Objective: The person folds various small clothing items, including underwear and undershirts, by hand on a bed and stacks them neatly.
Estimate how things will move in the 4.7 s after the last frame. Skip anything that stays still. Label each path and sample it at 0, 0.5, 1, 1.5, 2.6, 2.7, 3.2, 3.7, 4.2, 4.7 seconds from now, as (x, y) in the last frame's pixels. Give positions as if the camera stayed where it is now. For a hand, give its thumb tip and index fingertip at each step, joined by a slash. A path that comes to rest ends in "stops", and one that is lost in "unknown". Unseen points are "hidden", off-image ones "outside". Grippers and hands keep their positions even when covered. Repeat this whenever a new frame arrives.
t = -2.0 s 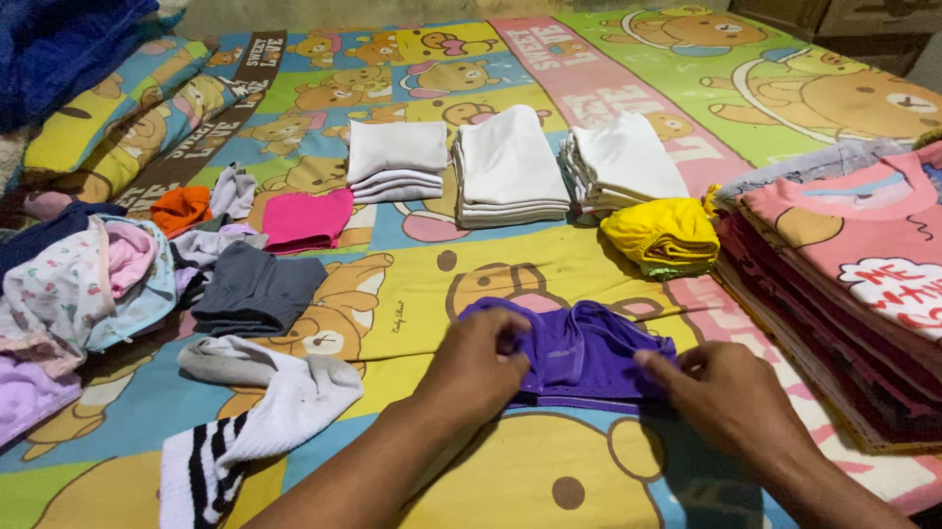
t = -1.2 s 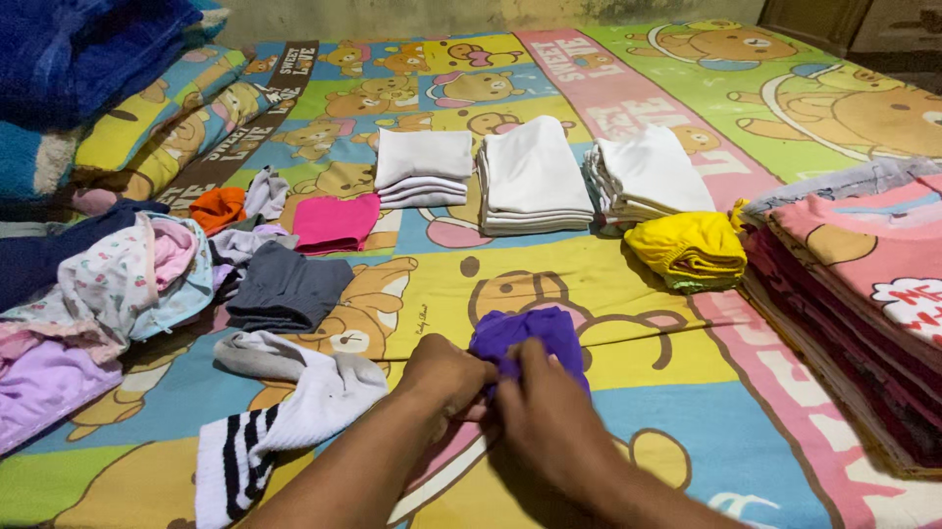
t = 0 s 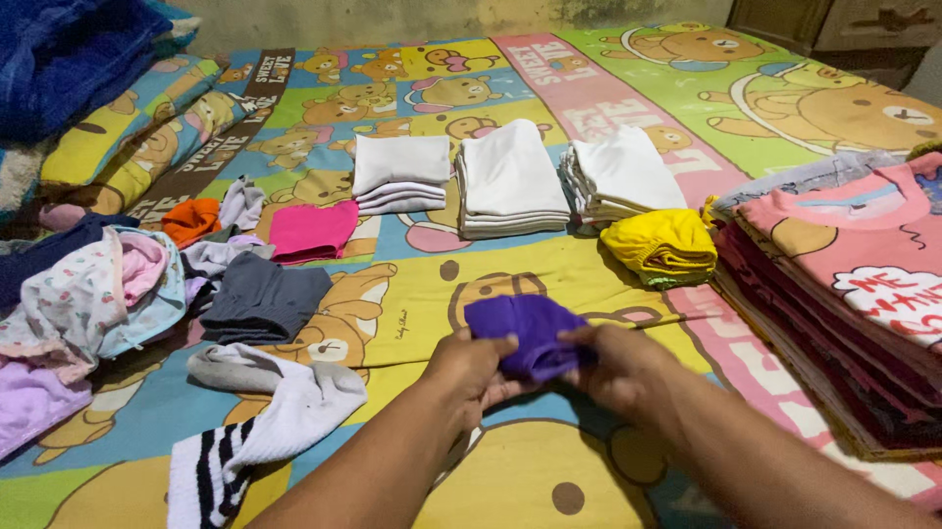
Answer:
purple underwear: (525, 334) (582, 256) (566, 263) stops
white sock with black stripes: (280, 414) (280, 414) (280, 414) (252, 387) outside outside outside outside outside hidden
white floral underwear: (71, 301) (71, 301) (71, 301) (71, 301) (41, 285) (41, 279) outside (131, 217) (339, 265) (382, 274)
left hand: (512, 340)/(509, 330) (493, 328)/(491, 326) (422, 333)/(405, 314) (311, 393)/(317, 377) outside (8, 226)/outside outside outside/(36, 126) (198, 178)/(251, 168) (293, 179)/(314, 196)
right hand: (563, 325)/(555, 327) (605, 243)/(607, 245) (578, 305)/(598, 295) (342, 331)/(337, 327) (96, 309)/(124, 309) (68, 298)/(105, 270) (140, 138)/(106, 142) (255, 200)/(293, 225) (469, 244)/(462, 258) (483, 346)/(527, 355)

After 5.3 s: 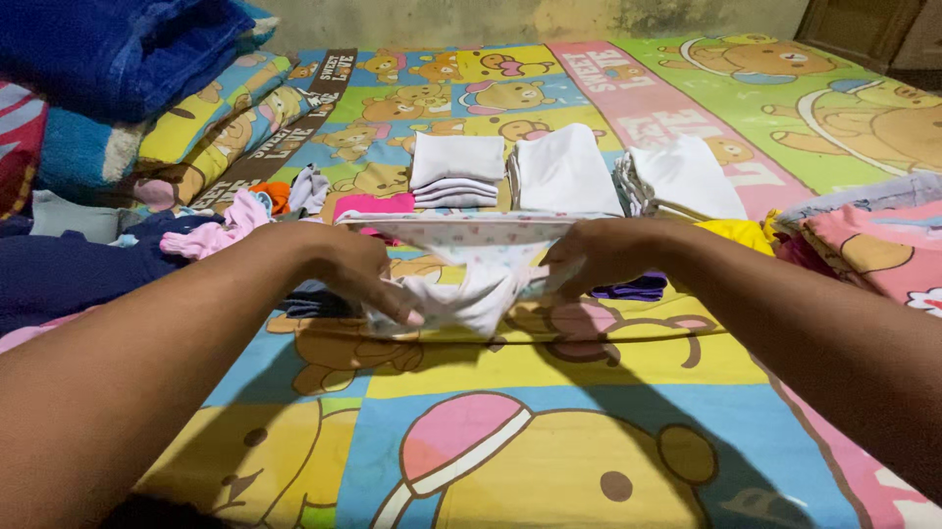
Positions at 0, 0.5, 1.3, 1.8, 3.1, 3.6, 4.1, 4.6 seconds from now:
white floral underwear: (464, 272) (472, 281) (465, 221) (459, 224) (463, 231) (501, 192) (495, 218) (501, 351)
left hand: (410, 330)/(370, 305) (410, 241)/(379, 254) (345, 186)/(350, 184) (354, 201)/(352, 176) (346, 187)/(359, 162) (365, 132)/(359, 142) (364, 211)/(370, 217) (429, 364)/(391, 357)
right hand: (563, 301)/(548, 272) (544, 278)/(553, 268) (612, 177)/(617, 165) (615, 129)/(606, 133) (585, 165)/(595, 164) (640, 90)/(638, 95) (639, 175)/(623, 174) (593, 328)/(606, 345)

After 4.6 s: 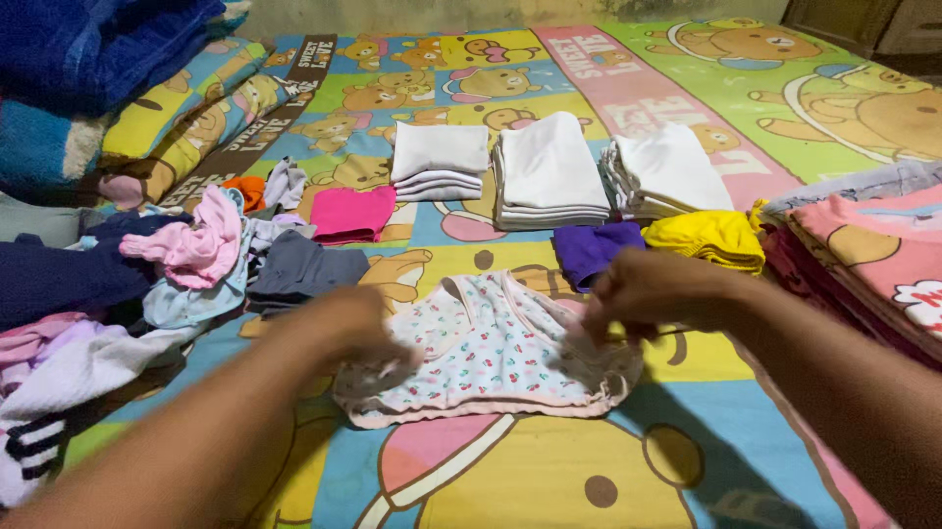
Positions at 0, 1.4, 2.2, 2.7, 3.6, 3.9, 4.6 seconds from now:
white floral underwear: (486, 353) (481, 350) (484, 365) (501, 368) (462, 375) (459, 372) (447, 375)
left hand: (412, 366)/(373, 359) (426, 348)/(400, 326) (386, 318)/(392, 327) (473, 367)/(463, 323) (536, 379)/(519, 336) (463, 345)/(454, 297) (396, 340)/(388, 325)
right hand: (581, 326)/(594, 344) (545, 299)/(544, 298) (519, 379)/(502, 344) (481, 372)/(483, 337) (584, 322)/(592, 352) (483, 327)/(505, 358) (466, 394)/(464, 346)

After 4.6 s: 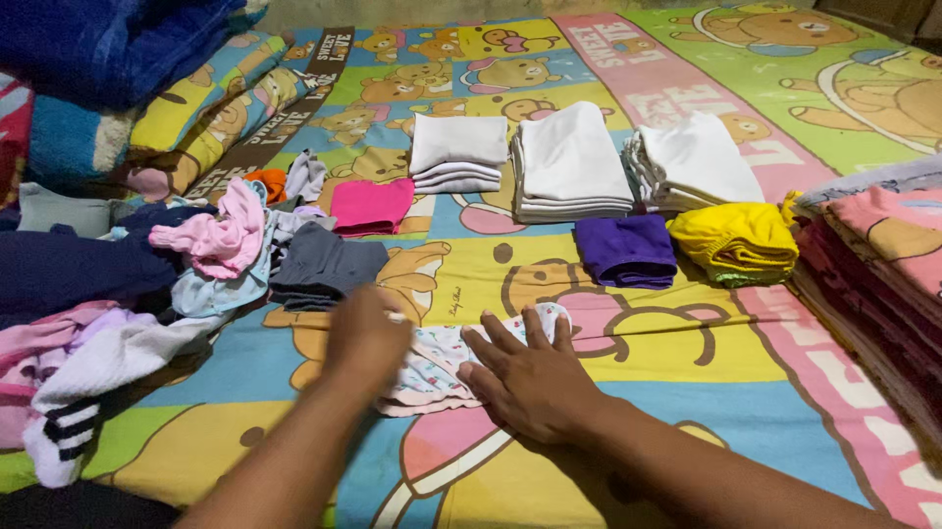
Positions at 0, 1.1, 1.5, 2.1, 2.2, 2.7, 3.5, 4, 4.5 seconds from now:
white floral underwear: (456, 360) (511, 350) (510, 338) (534, 298) (522, 307) (606, 183) (606, 231) (619, 241) (619, 241)
left hand: (405, 325)/(398, 311) (467, 316)/(456, 346) (477, 347)/(461, 328) (512, 298)/(524, 311) (508, 305)/(512, 309) (554, 322)/(543, 316) (523, 347)/(512, 312) (262, 241)/(254, 225) (181, 234)/(148, 240)
right hand: (474, 378)/(473, 331) (529, 340)/(540, 311) (471, 391)/(486, 325) (552, 285)/(539, 285) (559, 300)/(557, 296) (627, 196)/(617, 199) (626, 241)/(649, 208) (354, 215)/(344, 190) (245, 294)/(217, 269)

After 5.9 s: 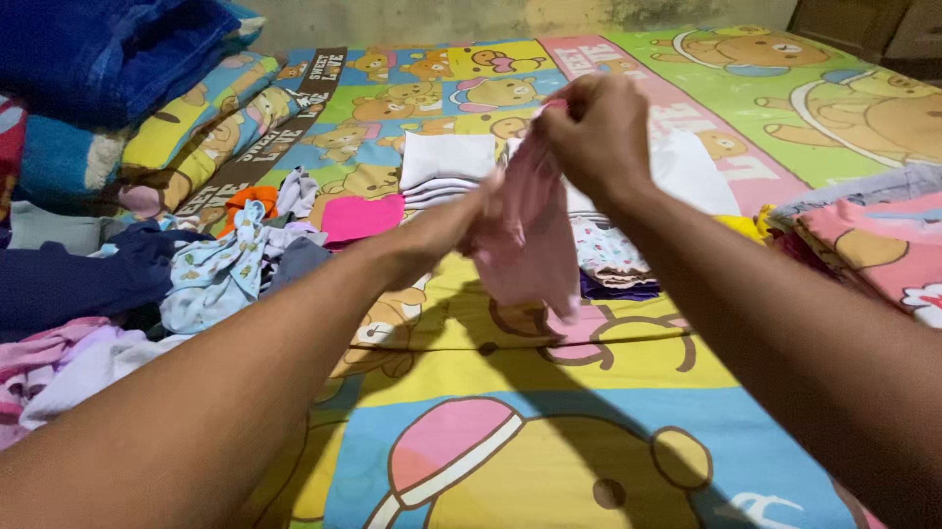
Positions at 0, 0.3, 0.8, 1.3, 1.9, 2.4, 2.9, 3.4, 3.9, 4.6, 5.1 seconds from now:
light pink underwear: (527, 228) (521, 253) (487, 163) (513, 347) (514, 342) (507, 347) (512, 357) (532, 362) (510, 368) (479, 365) (516, 354)
left hand: (498, 173)/(502, 230) (467, 239)/(451, 239) (421, 161)/(413, 146) (434, 384)/(425, 390) (501, 356)/(478, 315) (457, 317)/(449, 317) (433, 292)/(485, 329) (466, 329)/(454, 311) (558, 386)/(547, 335) (443, 362)/(400, 370) (510, 319)/(502, 331)
right hand: (553, 110)/(547, 109) (604, 161)/(591, 172) (594, 141)/(593, 126) (599, 366)/(616, 370) (494, 331)/(490, 303) (533, 277)/(536, 270) (526, 324)/(531, 314) (522, 391)/(509, 354) (604, 362)/(640, 386) (515, 362)/(518, 360) (526, 372)/(523, 368)

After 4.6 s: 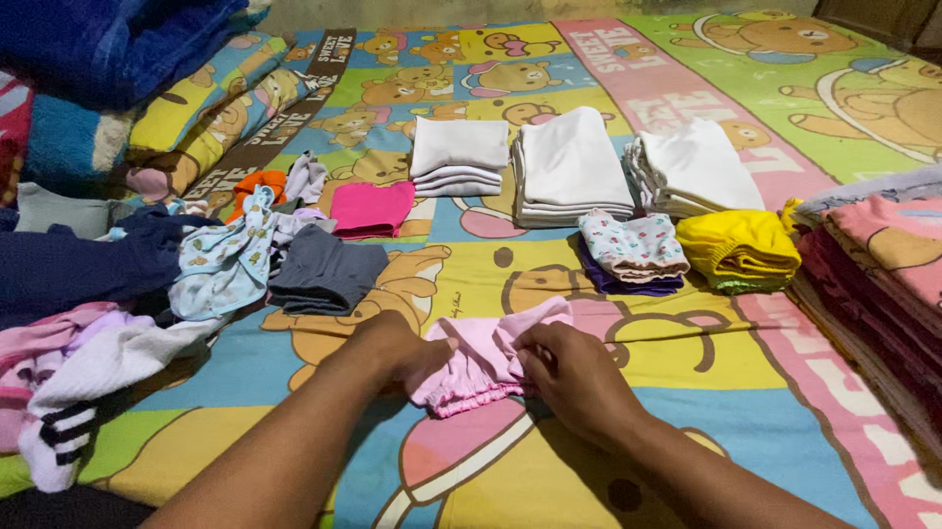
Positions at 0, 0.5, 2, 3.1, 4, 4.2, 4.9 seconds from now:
light pink underwear: (486, 357) (524, 347) (640, 261) (727, 225) (717, 237) stops
light blue patterned underwear: (224, 263) (224, 263) (224, 263) (224, 263) (224, 263) (224, 263) (280, 222)
left hand: (448, 354)/(405, 361) (518, 312)/(509, 324) (634, 275)/(617, 280) (637, 266)/(630, 283) (374, 249)/(362, 245) (299, 289)/(284, 285) (268, 184)/(280, 198)
right hand: (522, 355)/(526, 354) (534, 366)/(530, 362) (661, 286)/(652, 291) (714, 254)/(704, 256) (411, 220)/(378, 195) (305, 279)/(289, 255) (271, 269)/(283, 242)

